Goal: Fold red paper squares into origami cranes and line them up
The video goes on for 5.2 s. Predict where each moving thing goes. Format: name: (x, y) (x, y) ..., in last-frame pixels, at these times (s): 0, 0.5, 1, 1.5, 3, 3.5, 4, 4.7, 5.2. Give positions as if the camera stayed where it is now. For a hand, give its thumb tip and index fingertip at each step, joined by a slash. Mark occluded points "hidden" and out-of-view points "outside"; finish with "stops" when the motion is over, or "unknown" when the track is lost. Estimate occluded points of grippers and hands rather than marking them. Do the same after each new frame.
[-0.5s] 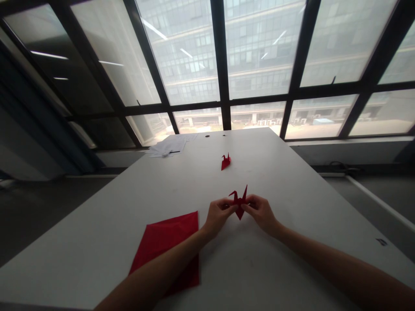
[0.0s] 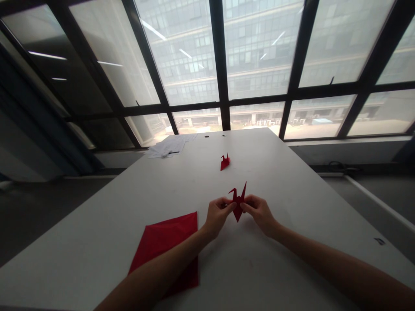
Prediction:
red origami crane: (238, 206) (238, 207) (237, 207) (240, 205) (235, 164) stops
red paper square: (167, 253) (167, 253) (167, 253) (167, 253) (167, 253) (167, 253) (167, 253) (167, 253) (196, 231)
left hand: (237, 204)/(235, 205) (237, 203)/(236, 206) (235, 202)/(233, 206) (232, 198)/(231, 191) (226, 204)/(229, 198) (226, 203)/(229, 199) (226, 204)/(229, 199) (232, 182)/(232, 178) (194, 178)/(193, 171)
right hand: (241, 204)/(241, 204) (242, 203)/(242, 205) (241, 203)/(241, 205) (246, 196)/(246, 197) (237, 158)/(238, 156) unknown

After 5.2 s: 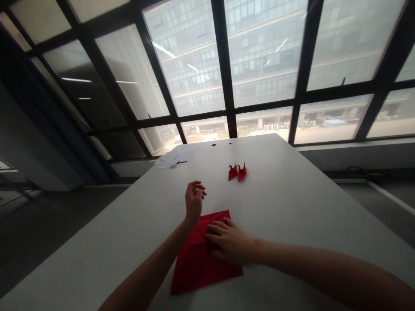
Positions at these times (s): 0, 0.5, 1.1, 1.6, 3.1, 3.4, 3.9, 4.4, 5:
red paper square: (206, 248) (254, 229) (256, 229) (257, 228) (258, 228) (258, 228) (257, 226) stops
left hand: (203, 191)/(202, 184) (248, 240)/(247, 212) (229, 213)/(226, 200) (244, 234)/(244, 211) (245, 240)/(246, 212) (245, 234)/(244, 210) (244, 233)/(244, 210) (242, 227)/(245, 212) (238, 221)/(246, 221)
right hand: (213, 258)/(204, 239) (261, 236)/(250, 214) unknown

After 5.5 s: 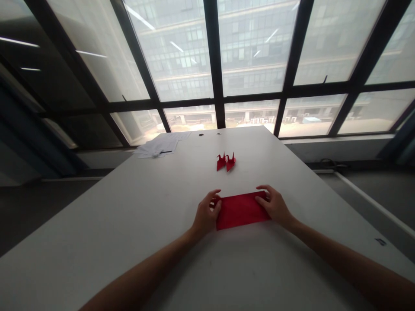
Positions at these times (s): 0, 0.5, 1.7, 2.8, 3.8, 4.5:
red paper square: (242, 210) (243, 219) (239, 205) (247, 205) (257, 198) (244, 191)
left hand: (218, 201)/(220, 192) (239, 232)/(243, 209) (223, 216)/(228, 204) (219, 215)/(228, 207) (247, 206)/(249, 189) (234, 189)/(237, 191)
right hand: (256, 197)/(256, 190) (250, 211)/(241, 197) (253, 203)/(248, 199) (253, 200)/(249, 201) (274, 191)/(271, 194) (256, 185)/(252, 185)

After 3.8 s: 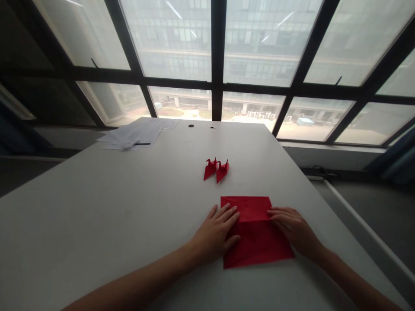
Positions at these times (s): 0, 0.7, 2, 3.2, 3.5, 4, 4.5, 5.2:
red paper square: (252, 227) (237, 215) (237, 218) (236, 242) (235, 245) (237, 250) (237, 249) (238, 233)
left hand: (238, 239)/(244, 213) (223, 213)/(227, 214) (222, 213)/(228, 211) (221, 217)/(232, 208) (225, 225)/(232, 220) (225, 244)/(237, 221) (226, 237)/(233, 227) (224, 230)/(232, 210)
right hand: (275, 220)/(270, 222) (253, 208)/(247, 206) (256, 210)/(250, 209) (253, 221)/(246, 224) (250, 225)/(245, 229) (250, 225)/(245, 229) (252, 225)/(245, 229) (248, 241)/(242, 210)

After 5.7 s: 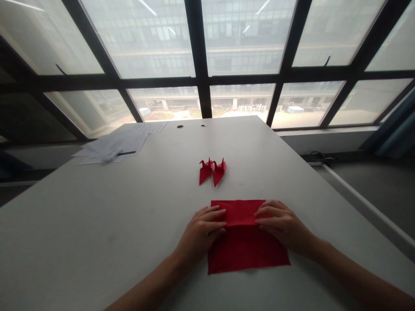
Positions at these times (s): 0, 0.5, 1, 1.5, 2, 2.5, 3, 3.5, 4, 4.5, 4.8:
red paper square: (244, 232) (242, 229) (243, 231) (243, 223) (247, 242) (247, 244) (241, 217) (247, 215) (243, 218) (240, 230) (244, 248)
left hand: (224, 229)/(230, 225) (225, 226)/(228, 223) (227, 229)/(227, 231) (222, 221)/(224, 213) (228, 240)/(230, 241) (230, 242)/(232, 246) (221, 221)/(222, 227) (221, 220)/(219, 227) (225, 225)/(227, 227) (226, 227)/(230, 230) (231, 245)/(234, 248)
right hand: (261, 224)/(255, 226) (263, 219)/(253, 219) (262, 217)/(253, 217) (265, 212)/(257, 212) (262, 226)/(256, 228) (258, 227)/(249, 213) (286, 197)/(275, 192) (258, 221)/(253, 211) (268, 207)/(274, 188) (265, 214)/(261, 216) (256, 226)/(254, 227)

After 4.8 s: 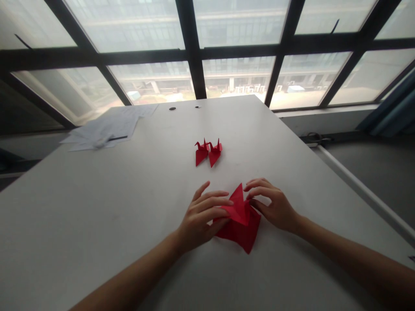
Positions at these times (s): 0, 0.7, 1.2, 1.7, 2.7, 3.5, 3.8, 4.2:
red paper square: (239, 219) (246, 246) (240, 214) (235, 219) (238, 212) (235, 213) (236, 209) (236, 194)
left hand: (227, 217)/(229, 219) (231, 241)/(231, 243) (228, 208)/(224, 206) (232, 215)/(230, 212) (229, 204)/(229, 189) (226, 202)/(225, 193) (220, 197)/(220, 197) (218, 194)/(219, 180)
right hand: (250, 200)/(248, 201) (245, 221)/(241, 221) (247, 202)/(244, 201) (247, 212)/(236, 218) (246, 199)/(245, 183) (264, 186)/(244, 194) (251, 194)/(241, 199) (253, 199)/(241, 189)

